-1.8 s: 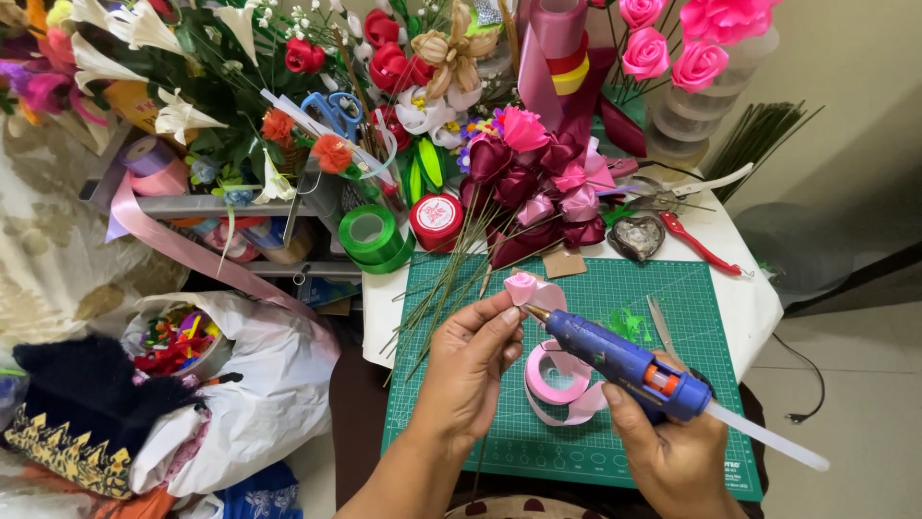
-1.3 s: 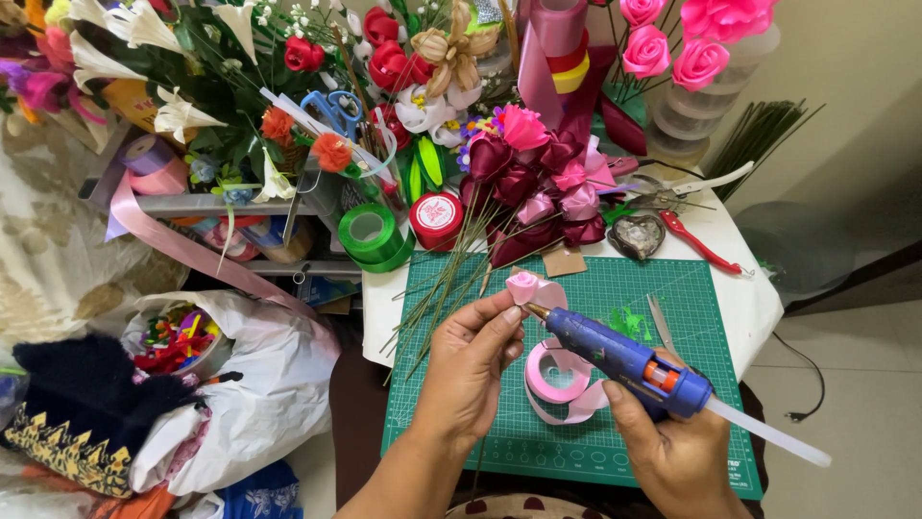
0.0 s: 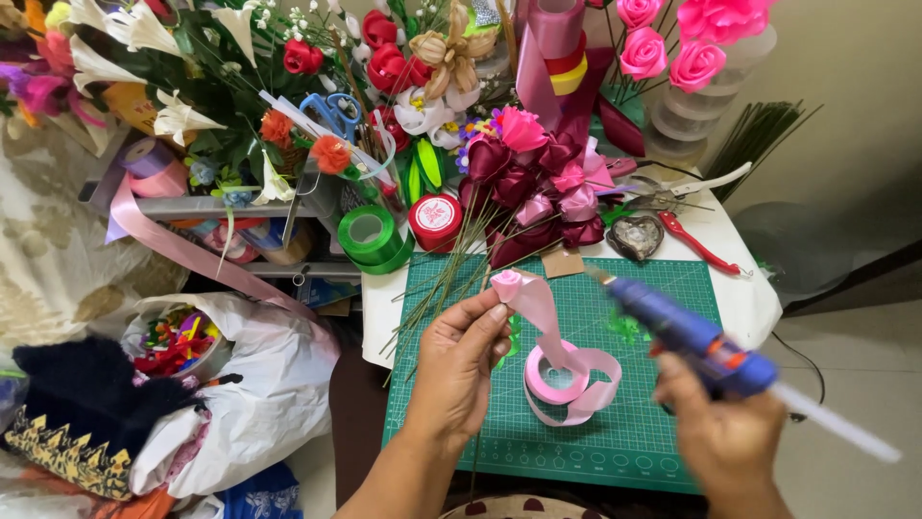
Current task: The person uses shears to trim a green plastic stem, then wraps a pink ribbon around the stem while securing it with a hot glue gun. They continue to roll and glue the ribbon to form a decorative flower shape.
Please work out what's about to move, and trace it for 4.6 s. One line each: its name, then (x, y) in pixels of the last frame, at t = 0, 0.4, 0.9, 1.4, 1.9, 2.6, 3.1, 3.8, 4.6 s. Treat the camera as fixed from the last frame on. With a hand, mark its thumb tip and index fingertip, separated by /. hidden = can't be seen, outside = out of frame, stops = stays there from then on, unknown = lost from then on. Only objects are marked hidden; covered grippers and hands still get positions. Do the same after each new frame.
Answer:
blue hot glue gun: (691, 340) (704, 245) (683, 246) (686, 253) stops
pink ribbon rose on a green stem: (507, 285) (502, 283) (515, 287) (535, 304) (553, 324) (562, 360) (586, 391) (549, 427) (532, 410)
left hand: (503, 312)/(502, 296) (498, 311)/(497, 294) (510, 314)/(511, 295) (526, 329)/(526, 309) (539, 343)/(538, 325) (549, 368)/(548, 365) (570, 397)/(570, 381) (544, 433)/(544, 424) (531, 410)/(535, 400)
right hand: (667, 363)/(672, 347) (691, 258)/(698, 271) (676, 271)/(707, 253) (570, 342)/(563, 288) (557, 341)/(543, 332) (573, 379)/(552, 362) (587, 391)/(571, 396) (554, 428)/(542, 426) (550, 411)/(523, 403)

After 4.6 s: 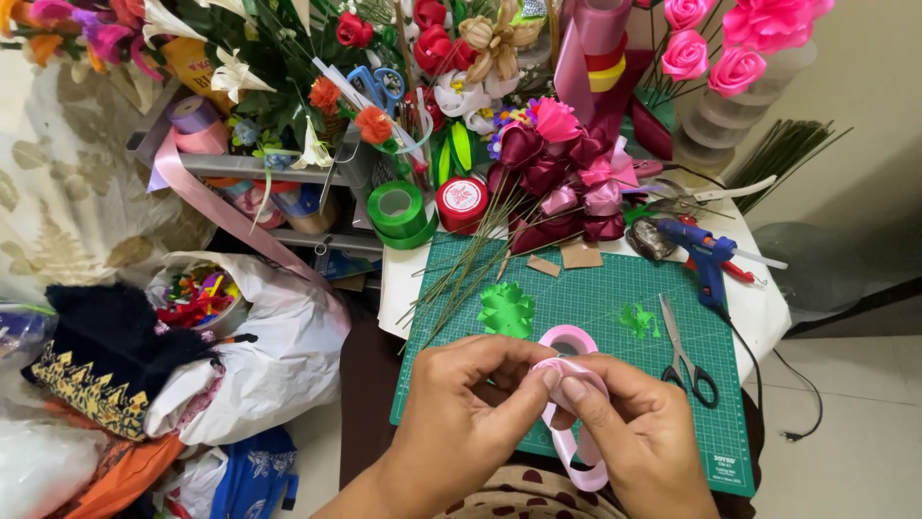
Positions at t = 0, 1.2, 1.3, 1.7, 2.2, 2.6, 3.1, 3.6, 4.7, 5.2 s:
pink ribbon rose on a green stem: (553, 375) (525, 319) (526, 318) (528, 315) (529, 316) (531, 320) (546, 340) (559, 349) (524, 322) (528, 235)
left hand: (556, 370)/(559, 364) (527, 316)/(529, 329) (523, 316)/(526, 326) (524, 310)/(529, 316) (528, 313)/(531, 312) (525, 321)/(530, 307) (540, 342)/(543, 324) (557, 347)/(562, 345) (514, 315)/(525, 324) (517, 224)/(529, 239)
right hand: (569, 380)/(541, 373) (535, 308)/(541, 306) (534, 309)/(537, 292) (540, 325)/(535, 307) (530, 351)/(531, 322) (531, 348)/(531, 323) (548, 351)/(547, 337) (561, 347)/(552, 343) (534, 339)/(532, 314) (545, 262)/(534, 242)

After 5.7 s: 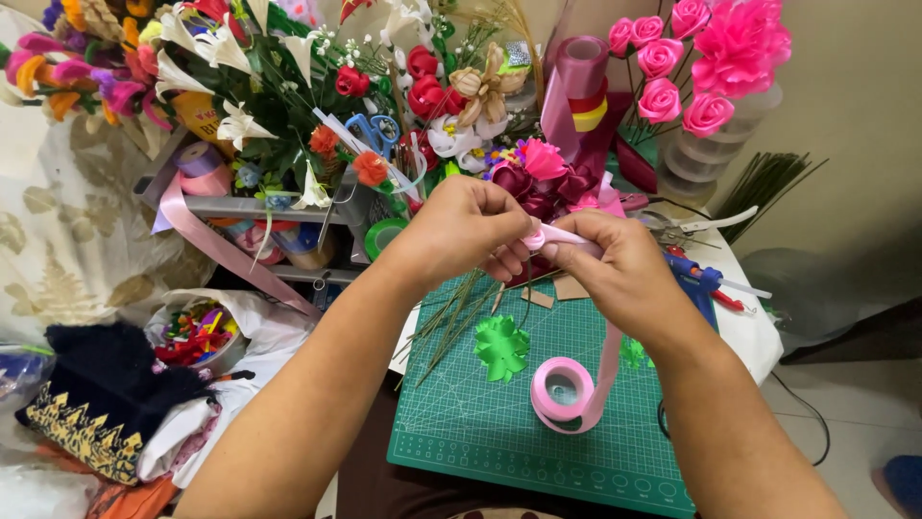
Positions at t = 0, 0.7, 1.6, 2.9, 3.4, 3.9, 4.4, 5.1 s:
blue hot glue gun: (696, 281) (696, 281) (692, 280) (630, 313) (621, 307) (619, 304) (694, 321) (694, 271)
pink ribbon rose on a green stem: (534, 236) (531, 233) (516, 232) (527, 228) stops
right hand: (540, 254)/(532, 251) (544, 258)/(529, 245) (704, 314)/(735, 301) (606, 342)/(627, 318) (597, 340)/(629, 313) (595, 336)/(620, 314) (668, 349)/(689, 333) (680, 285)/(687, 285)

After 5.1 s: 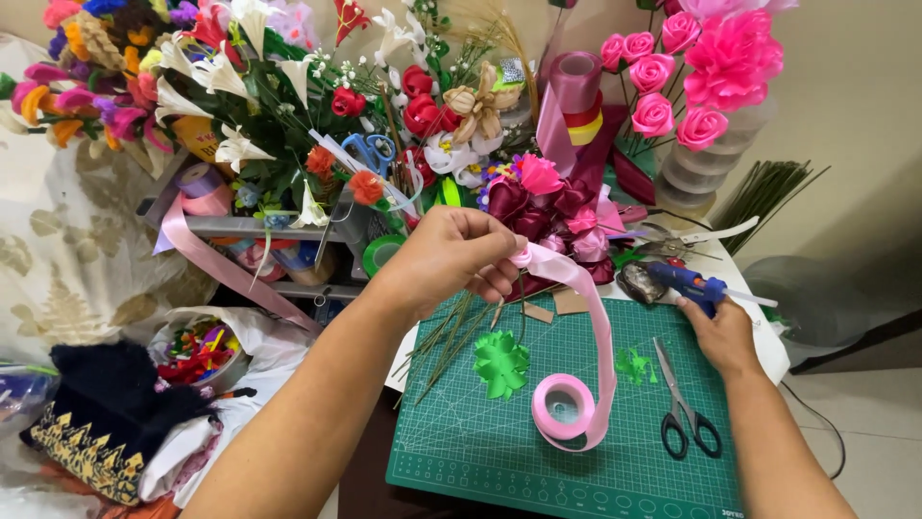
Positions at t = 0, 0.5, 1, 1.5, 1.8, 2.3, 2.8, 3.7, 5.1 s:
pink ribbon rose on a green stem: (521, 254) (523, 259) (548, 289) (566, 307) (578, 324) (586, 344) (579, 373) (602, 392) (572, 451)
left hand: (523, 244)/(519, 260) (524, 248)/(520, 264) (540, 284)/(549, 288) (568, 293)/(565, 309) (582, 310)/(578, 322) (581, 337)/(595, 335) (575, 387)/(577, 351) (590, 400)/(589, 386) (556, 454)/(557, 447)
right hand: (682, 299)/(689, 298) (763, 332)/(788, 337) (567, 303)/(551, 272) (572, 317)/(565, 315) (579, 334)/(568, 340) (589, 345)/(580, 352) (581, 371)/(574, 383) (606, 389)/(594, 398) (574, 445)/(568, 444)

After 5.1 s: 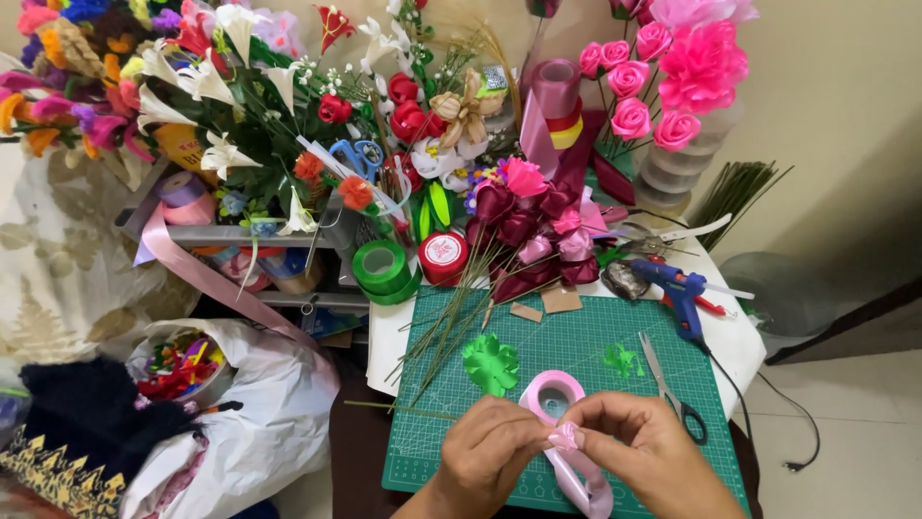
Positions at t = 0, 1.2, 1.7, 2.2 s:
pink ribbon rose on a green stem: (565, 435) (553, 422) (476, 405) (252, 437)
light pink ribbon spool: (552, 399) (552, 399) (552, 405) (579, 390)
left hand: (550, 437)/(551, 430) (545, 426)/(552, 419) (468, 406)/(475, 411) (274, 440)/(284, 429)
right hand: (565, 431)/(560, 431) (553, 415)/(540, 422) (598, 418)/(574, 399) (585, 426)/(576, 402)

